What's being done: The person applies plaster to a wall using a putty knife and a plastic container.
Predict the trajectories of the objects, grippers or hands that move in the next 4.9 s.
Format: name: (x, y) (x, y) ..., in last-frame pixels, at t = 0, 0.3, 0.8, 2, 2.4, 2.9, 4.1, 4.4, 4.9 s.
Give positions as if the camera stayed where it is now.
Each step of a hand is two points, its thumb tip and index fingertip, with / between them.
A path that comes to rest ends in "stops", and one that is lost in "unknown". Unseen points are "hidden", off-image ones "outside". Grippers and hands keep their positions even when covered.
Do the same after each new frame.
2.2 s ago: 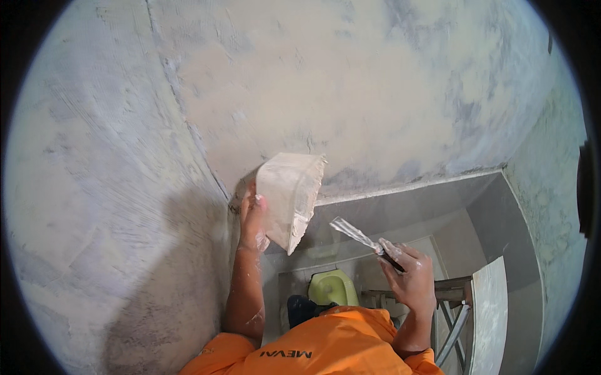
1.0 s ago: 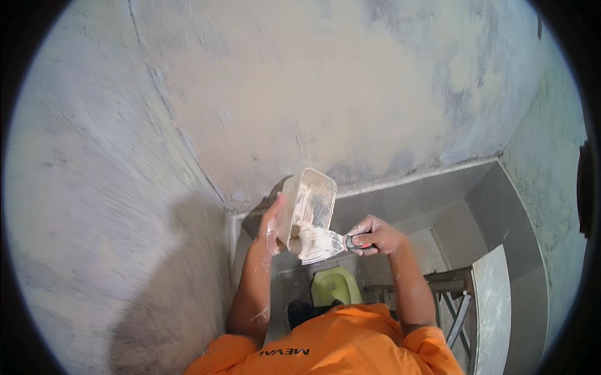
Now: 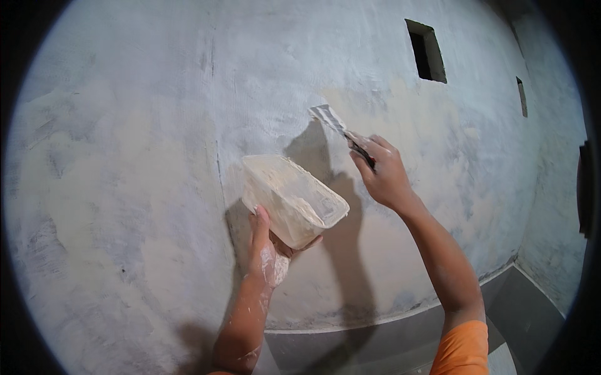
clear plastic container of plaster: (293, 202) (291, 194) (292, 193) (276, 218) (281, 245) (292, 249) (293, 253) (297, 250) (293, 253)
putty knife with black and red handle: (342, 131) (309, 128) (311, 126) (315, 121) (337, 190) (354, 189) (332, 128) (354, 212) (353, 148)
left hand: (263, 205)/(290, 197) (253, 199)/(282, 191) (257, 200)/(285, 190) (242, 238)/(259, 219) (250, 259)/(267, 244) (257, 262)/(272, 247) (258, 262)/(273, 249) (266, 262)/(273, 245) (260, 264)/(271, 248)
right hand: (362, 157)/(357, 142) (336, 148)/(325, 130) (334, 147)/(325, 128) (333, 153)/(322, 128) (355, 218)/(346, 190) (361, 222)/(358, 192) (346, 153)/(350, 154) (363, 232)/(365, 228) (359, 180)/(360, 170)

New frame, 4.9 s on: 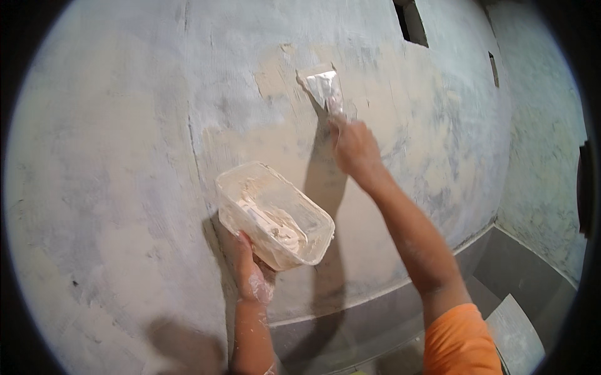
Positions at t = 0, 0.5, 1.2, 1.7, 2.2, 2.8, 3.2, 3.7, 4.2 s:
clear plastic container of plaster: (274, 216) (286, 217) (289, 207) (292, 203) (283, 207) (287, 217) (307, 213) (298, 204) (278, 211)
putty knife with black and red handle: (329, 97) (336, 75) (369, 123) (362, 188) (358, 176) (369, 146) (373, 112) (358, 212) (307, 65)
left hand: (239, 232)/(247, 215) (243, 230)/(252, 213) (249, 224)/(249, 208) (252, 221)/(260, 203) (247, 222)/(264, 209) (250, 228)/(268, 214) (263, 227)/(280, 210) (259, 220)/(270, 204) (238, 231)/(255, 210)
right hand: (337, 129)/(336, 120) (345, 99)/(344, 92) (377, 145)/(375, 139) (371, 201)/(369, 190) (364, 196)/(365, 185) (368, 174)/(375, 149) (375, 134)/(375, 123) (356, 229)/(361, 203) (320, 90)/(317, 75)

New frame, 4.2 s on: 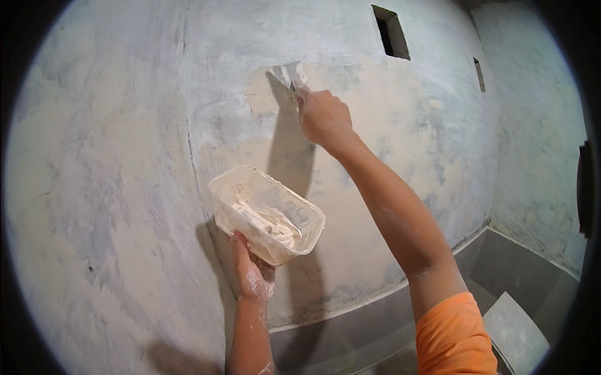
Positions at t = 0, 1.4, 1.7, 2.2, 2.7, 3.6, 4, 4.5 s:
clear plastic container of plaster: (267, 216) (262, 215) (261, 221) (268, 218) (258, 218) (260, 222) (267, 229) (267, 228)
putty knife with black and red handle: (292, 81) (307, 108) (315, 158) (285, 88) (283, 152) (336, 183) (358, 150) (356, 162)
left hand: (230, 233)/(246, 216) (228, 233)/(244, 217) (224, 238)/(239, 223) (238, 234)/(244, 218) (221, 243)/(240, 221) (221, 249)/(239, 216) (227, 242)/(252, 225) (229, 237)/(252, 223)
right hand: (304, 104)/(302, 90) (315, 135)/(316, 126) (324, 191)/(317, 160) (300, 116)/(303, 110) (306, 183)/(295, 150) (355, 196)/(355, 185) (366, 173)/(367, 169) (355, 183)/(359, 166)

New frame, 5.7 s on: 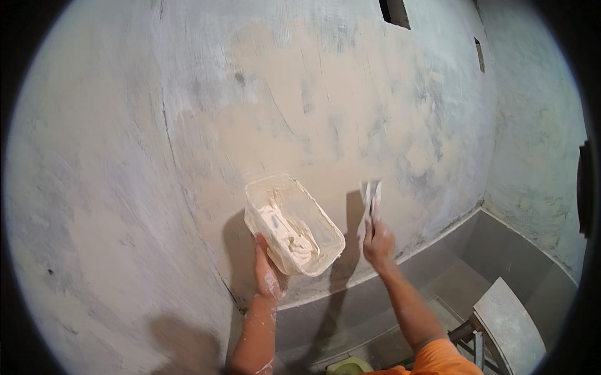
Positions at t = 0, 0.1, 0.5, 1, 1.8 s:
clear plastic container of plaster: (292, 226) (290, 226) (285, 230) (286, 228) (277, 225)
putty knife with black and red handle: (370, 206) (374, 157) (357, 154) (347, 93) (309, 103)
left hand: (254, 236)/(272, 221) (253, 237)/(273, 222) (245, 240)/(267, 226) (246, 240)/(270, 224) (240, 243)/(262, 219)
right hand: (367, 222)/(374, 203) (368, 175)/(376, 156) (352, 178)/(359, 159) (347, 115)/(352, 95) (318, 135)/(319, 103)

